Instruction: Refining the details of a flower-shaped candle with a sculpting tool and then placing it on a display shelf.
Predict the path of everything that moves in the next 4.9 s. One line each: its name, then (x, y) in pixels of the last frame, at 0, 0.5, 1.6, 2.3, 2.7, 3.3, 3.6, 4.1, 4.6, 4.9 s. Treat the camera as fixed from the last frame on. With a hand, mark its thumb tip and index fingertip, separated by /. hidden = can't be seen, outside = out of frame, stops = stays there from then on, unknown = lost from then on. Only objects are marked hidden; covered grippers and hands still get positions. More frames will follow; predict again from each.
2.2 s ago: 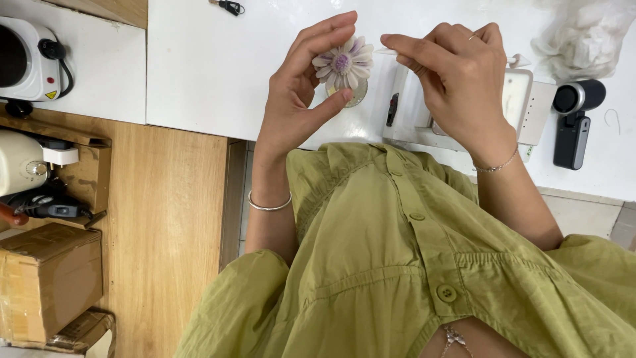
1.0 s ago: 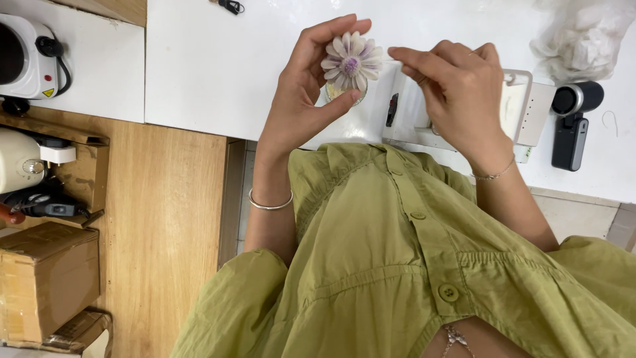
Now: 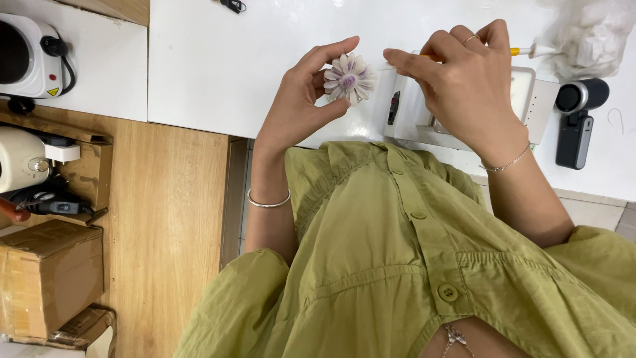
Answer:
white and purple daisy candle: (349, 79) (346, 81) (346, 86) (348, 87) (350, 85) (350, 86) (356, 83) (353, 55) (357, 58) (351, 60)
yellow sculpting tool with white tips: (457, 58) (453, 64) (443, 52) (446, 54) (451, 58) (449, 54) (448, 54) (441, 62) (451, 44) (455, 45)
left hand: (347, 103)/(358, 42) (343, 104)/(357, 45) (342, 105)/(362, 53) (343, 108)/(365, 55) (345, 106)/(364, 52) (345, 107)/(367, 55) (351, 105)/(370, 50) (349, 66)/(344, 31) (352, 61)/(346, 31) (348, 64)/(348, 35)
right hand: (419, 61)/(390, 59) (406, 67)/(387, 61) (406, 61)/(381, 60) (402, 62)/(382, 57) (405, 64)/(388, 60) (405, 64)/(382, 63) (401, 65)/(382, 63) (398, 64)/(388, 59) (407, 41)/(392, 35) (414, 39)/(399, 34)

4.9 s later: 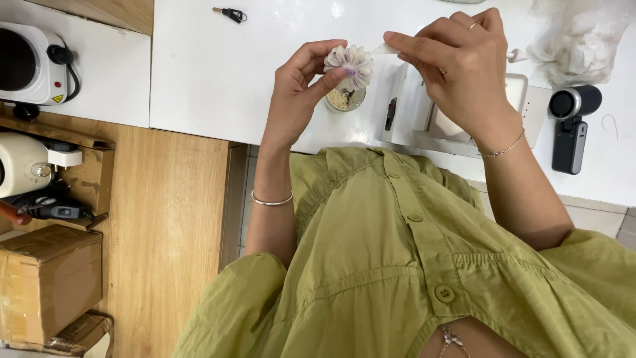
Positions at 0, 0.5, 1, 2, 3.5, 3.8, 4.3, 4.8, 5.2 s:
white and purple daisy candle: (349, 68) (350, 73) (350, 89) (345, 95) (339, 94) (350, 76) (380, 60) (362, 77) (399, 43)
yellow sculpting tool with white tips: (447, 53) (449, 48) (399, 104) (422, 48) (428, 60) (397, 83) (388, 107) (377, 116) (405, 95)
left hand: (346, 71)/(346, 44) (352, 78)/(343, 39) (349, 88)/(334, 63) (353, 96)/(353, 76) (341, 88)/(332, 70) (330, 66)/(341, 54) (304, 58)/(356, 48) (300, 69)/(338, 65) (365, 119)/(347, 54)
right hand: (408, 47)/(394, 42) (408, 44)/(396, 34) (374, 104)/(377, 106) (398, 61)/(394, 67) (403, 64)/(402, 66) (363, 67)/(373, 65) (388, 56)/(357, 72) (385, 58)/(360, 70) (413, 32)/(392, 48)

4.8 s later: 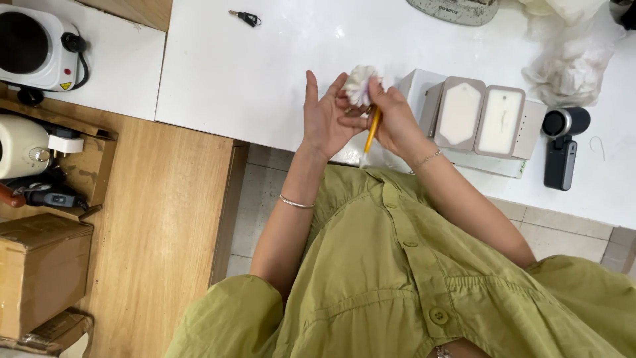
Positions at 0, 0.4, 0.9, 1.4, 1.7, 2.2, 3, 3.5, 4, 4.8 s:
white and purple daisy candle: (362, 87) (397, 58) (395, 57) (379, 38) (369, 37) (373, 38) (401, 131) (432, 161) (556, 197) outside
yellow sculpting tool with white tips: (375, 123) (400, 105) (401, 86) (383, 60) (377, 60) (399, 66) outside outside stops
ribbed glass jar: (351, 92) (352, 93) outside outside outside outside outside outside outside hidden
left hand: (305, 75)/(339, 75) (362, 127)/(348, 65) outside outside outside (377, 41)/(381, 34) (401, 129)/(401, 124) (437, 162)/(422, 145) (592, 230)/(582, 167) outside
right hand: (384, 70)/(360, 80) (410, 49)/(391, 63) (413, 45)/(390, 65) (395, 26)/(376, 47) (384, 26)/(366, 47) (394, 24)/(377, 49) outside outside (601, 182)/(572, 179) outside

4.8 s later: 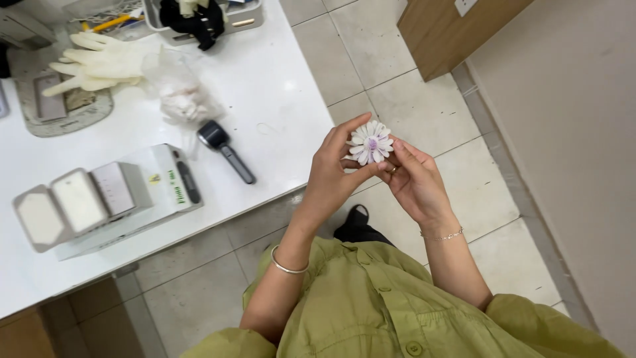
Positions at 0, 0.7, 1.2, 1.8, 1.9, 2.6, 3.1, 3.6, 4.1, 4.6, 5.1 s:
white and purple daisy candle: (371, 143) outside outside outside outside outside outside outside outside outside outside
left hand: (384, 167)/(370, 116) outside outside outside outside outside outside outside outside outside outside
right hand: (400, 143)/(381, 138) outside outside outside outside outside outside outside outside outside outside

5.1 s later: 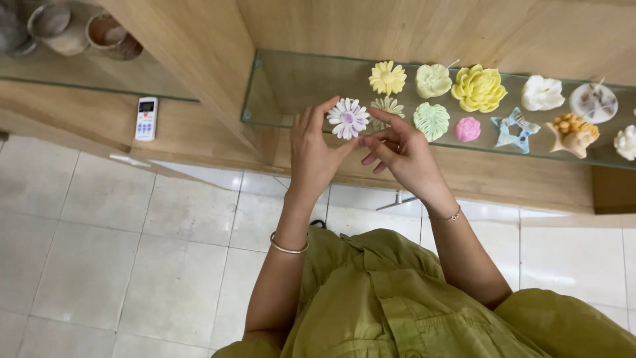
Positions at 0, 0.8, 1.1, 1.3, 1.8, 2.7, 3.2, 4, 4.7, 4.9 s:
white and purple daisy candle: (348, 117) (334, 78) (334, 78) (334, 78) hidden hidden hidden hidden hidden hidden
left hand: (360, 139)/(336, 99) (364, 135)/(330, 81) (377, 158)/(362, 117) (435, 207)/(440, 179) (545, 343)/(562, 336) outside outside outside outside outside
right hand: (372, 143)/(370, 112) (384, 156)/(386, 139) (412, 182)/(418, 164) (453, 216)/(459, 201) outside outside outside outside outside outside

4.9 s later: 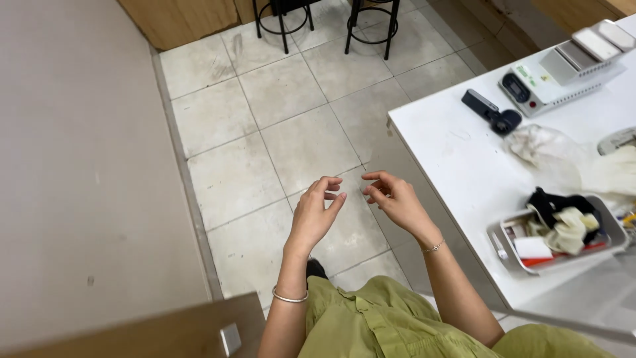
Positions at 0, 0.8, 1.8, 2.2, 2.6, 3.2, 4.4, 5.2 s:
left hand: (344, 195)/(339, 182) (341, 5)/(343, 2) outside outside outside outside outside outside
right hand: (370, 188)/(364, 178) (371, 16)/(369, 11) outside outside outside outside outside outside

